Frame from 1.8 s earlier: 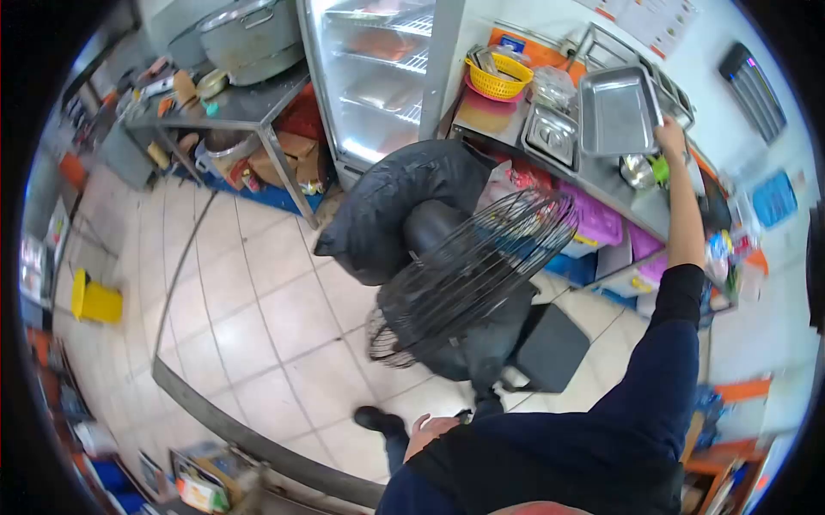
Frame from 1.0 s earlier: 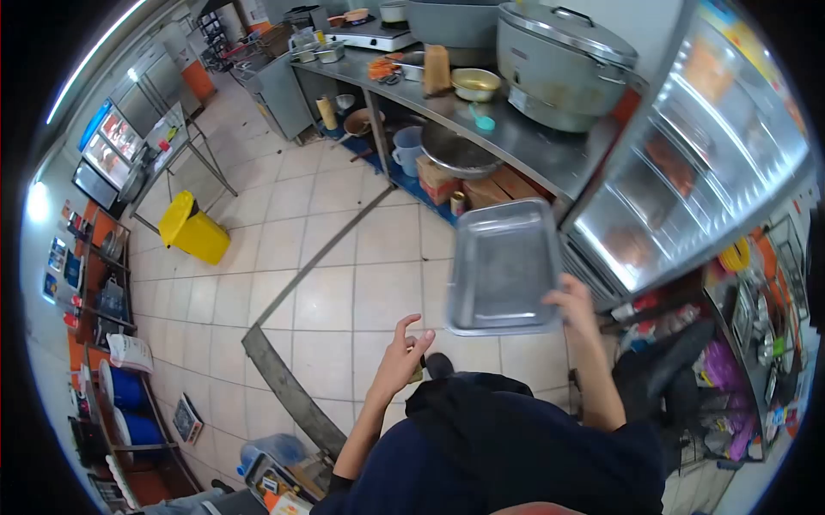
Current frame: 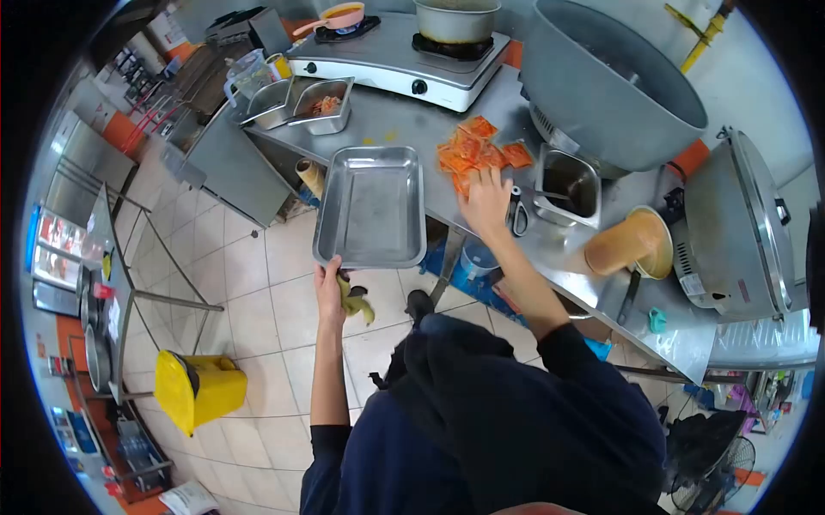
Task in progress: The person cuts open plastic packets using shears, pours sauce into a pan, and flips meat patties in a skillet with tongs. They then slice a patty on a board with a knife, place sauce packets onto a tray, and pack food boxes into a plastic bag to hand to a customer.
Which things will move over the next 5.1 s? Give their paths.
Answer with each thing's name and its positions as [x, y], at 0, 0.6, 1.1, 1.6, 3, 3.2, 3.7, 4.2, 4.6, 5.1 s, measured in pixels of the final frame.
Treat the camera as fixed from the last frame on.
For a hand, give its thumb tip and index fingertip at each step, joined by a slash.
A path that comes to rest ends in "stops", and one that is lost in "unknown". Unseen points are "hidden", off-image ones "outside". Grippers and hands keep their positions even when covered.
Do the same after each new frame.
rectangular steel tray: [371, 207] [390, 138] stops
green cleaning cloth: [355, 300] [355, 222] [338, 217] [318, 211] [281, 244] [274, 267] [285, 263] [289, 241] [297, 240] [306, 231]
bunch of orange sauce packets: [472, 151] [422, 113] [380, 139] stops
left hand: [337, 258]/[337, 257] [349, 175]/[352, 172] [341, 173]/[346, 169] [305, 174]/[311, 170] [266, 227]/[270, 229] [257, 245]/[260, 245] [258, 248]/[262, 248] [277, 216]/[282, 219] [281, 213]/[286, 215] [295, 198]/[302, 197]
right hand: [466, 189]/[473, 180] [423, 98]/[435, 99] [470, 112]/[480, 110] [465, 147]/[471, 140] [463, 148]/[473, 149] [476, 143]/[482, 145] [507, 154]/[513, 150] [484, 182]/[483, 165] [468, 158]/[463, 151] [471, 184]/[473, 171]

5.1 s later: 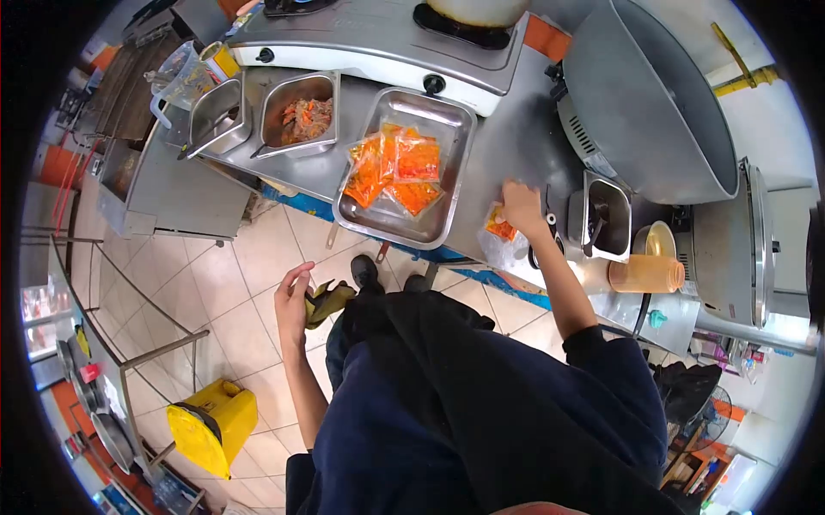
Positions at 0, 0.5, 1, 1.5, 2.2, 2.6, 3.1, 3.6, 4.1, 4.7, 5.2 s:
rectangular steel tray: [405, 169] [405, 169] [409, 166] [403, 184] [439, 219] [573, 389] [649, 455] [667, 476] [698, 445] [728, 389] [734, 356]
green cleaning cloth: [327, 303] [426, 257] [492, 202] [492, 202] [492, 202] [492, 202] hidden hidden hidden hidden hidden
deep steel container of dark sauce: [605, 218] [605, 218] [605, 218] [604, 220] [630, 356] [613, 498] outside outside [682, 500] [733, 434] [762, 368]
dark sauce spoon: [596, 233] [596, 233] [596, 233] [594, 233] [599, 370] [589, 500] outside outside [675, 505] [729, 437] [759, 363]
bunch of orange sauce packets: [394, 169] [394, 169] [404, 168] [397, 180] [441, 219] [581, 398] [654, 459] [671, 479] [701, 447] [730, 394] [736, 360]
left hand: [305, 272]/[311, 265] [523, 168]/[529, 167] [354, 212]/[345, 221] [345, 238]/[348, 215] [347, 258]/[351, 228] [535, 429]/[543, 401] [649, 460]/[652, 454] [670, 478]/[670, 473] [695, 453]/[697, 448] [724, 405]/[723, 403] [732, 372]/[731, 366]
right hand: [505, 211]/[506, 195] [490, 210]/[480, 175] [531, 182]/[555, 160] [605, 240]/[600, 249] [607, 380]/[612, 379] [587, 503]/[593, 501] outside outside [671, 510]/[672, 510] [730, 438]/[731, 437] [761, 367]/[761, 367]

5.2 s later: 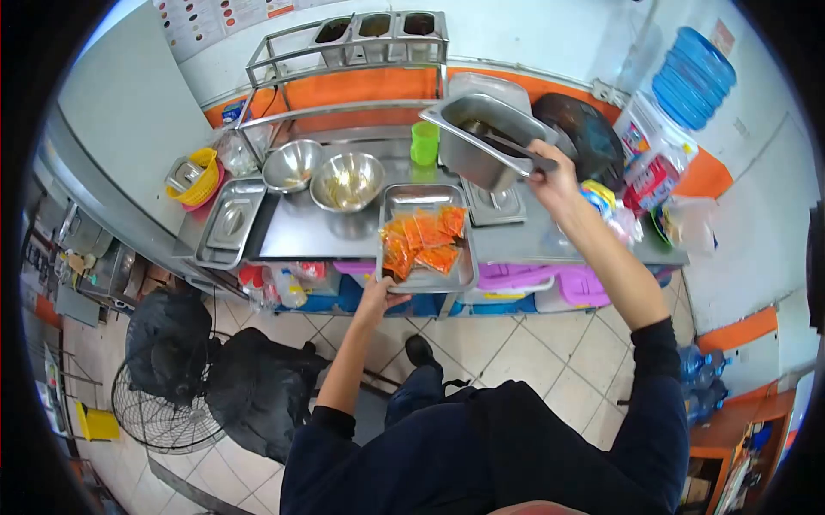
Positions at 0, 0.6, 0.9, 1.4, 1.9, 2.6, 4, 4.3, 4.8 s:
rectangular steel tray: [427, 238] [427, 210] [427, 210] [427, 210] [430, 216] [626, 357] hidden hidden hidden
deep steel container of dark sauce: [487, 138] [388, 59] [390, 60] [414, 73] [417, 82] [572, 141] hidden hidden hidden
dark sauce spoon: [518, 149] [400, 77] [393, 80] [401, 104] [394, 105] hidden hidden hidden hidden
bunch of orange sauce packets: [421, 239] [420, 197] [420, 197] [420, 197] [425, 218] [629, 355] hidden hidden hidden
left hand: [393, 282]/[393, 268] [376, 70]/[380, 74] [376, 72]/[378, 62] [389, 86]/[390, 77] [383, 88]/[382, 82] [594, 348]/[596, 325] unknown
right hand: [531, 145]/[540, 147] [405, 71]/[416, 77] [395, 80]/[404, 83] [428, 159]/[433, 153] [464, 244]/[461, 238] [617, 421]/[627, 405] unknown

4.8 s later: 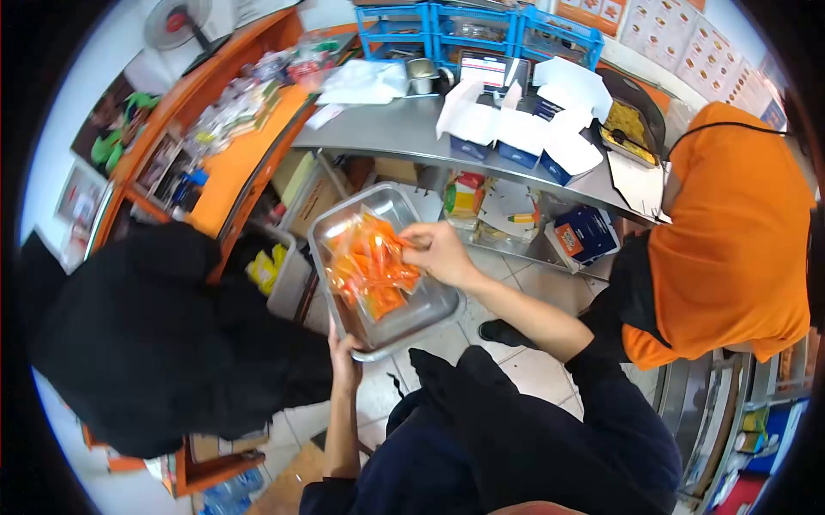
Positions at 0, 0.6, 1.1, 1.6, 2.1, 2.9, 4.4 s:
rectangular steel tray: [383, 270] [485, 46] [500, 54] [510, 55] [511, 64] [522, 59] [388, 78]
bunch of orange sauce packets: [374, 257] [513, 8] [551, 51] [542, 48] [538, 42] stops
small bunch of orange sauce packets: hidden [466, 36] [484, 40] [494, 40] [496, 54] [556, 57] hidden
left hand: [359, 343]/[340, 301] [451, 59]/[444, 51] [469, 54]/[465, 50] [479, 55]/[480, 49] [477, 60]/[481, 49] [493, 51]/[492, 46] [363, 90]/[355, 88]
right hand: [405, 253]/[400, 244] [530, 10]/[527, 9] [561, 43]/[562, 46] [543, 35]/[543, 34] [501, 61]/[493, 40] [557, 46]/[561, 50] [561, 56]/[563, 57]

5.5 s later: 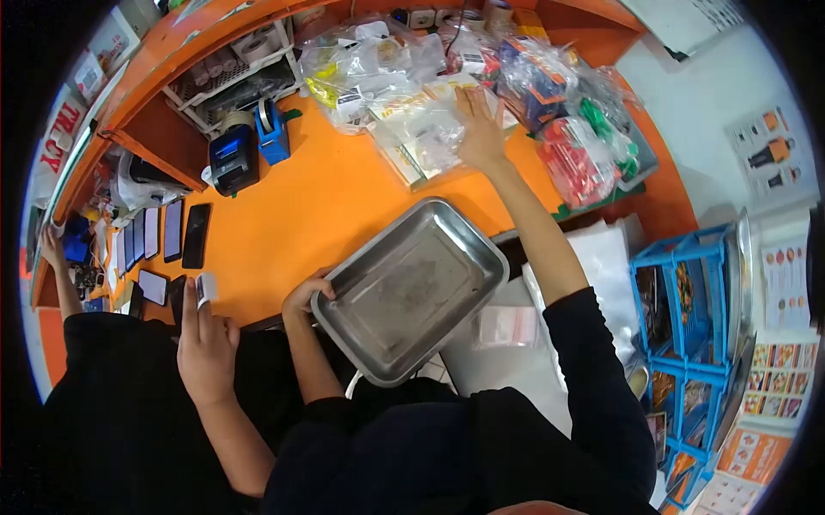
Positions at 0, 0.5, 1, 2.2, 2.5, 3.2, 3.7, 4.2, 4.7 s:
rectangular steel tray: [410, 291] [409, 306] [411, 299] [405, 265] [374, 241] [353, 239] stops
red food box in plastic bag: [576, 161] [576, 161] [576, 161] [576, 161] [576, 161] [573, 156] [559, 173] [555, 184] [554, 183]
left hand: [327, 294]/[342, 271] [332, 294]/[357, 276] [338, 291]/[356, 272] [332, 282]/[327, 261] outside [418, 484]/[477, 422] [545, 195]/[571, 150] [536, 206]/[564, 168] [537, 204]/[556, 173]
right hand: [447, 129]/[463, 88] [444, 101]/[463, 102] [451, 105]/[463, 105] [470, 223]/[477, 217] [442, 233]/[452, 228] [575, 174]/[590, 147] [555, 189]/[575, 166] [546, 188]/[567, 178] [552, 189]/[568, 180]

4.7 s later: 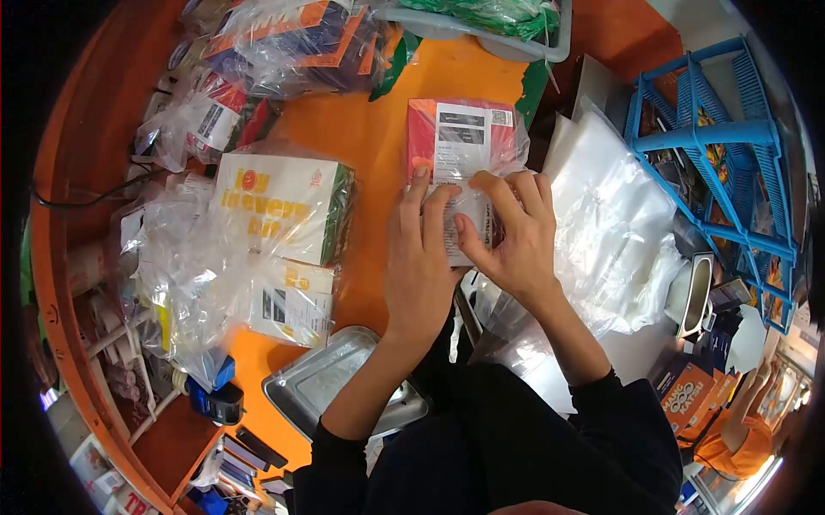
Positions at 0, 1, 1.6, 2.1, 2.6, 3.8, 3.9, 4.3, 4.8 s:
red food box in plastic bag: [462, 167] [459, 188] [455, 292] [112, 360] hidden hidden hidden hidden hidden
white and yellow food boxes in plastic bag: [280, 241] [280, 241] [280, 241] [280, 241] [280, 241] [345, 201] [377, 176] [397, 154] [388, 162]
left hand: [463, 244]/[452, 190] [437, 377]/[424, 357] [327, 482]/[319, 477] unknown
right hand: [466, 221]/[478, 181] [477, 228]/[483, 204] [422, 318]/[387, 301] unknown

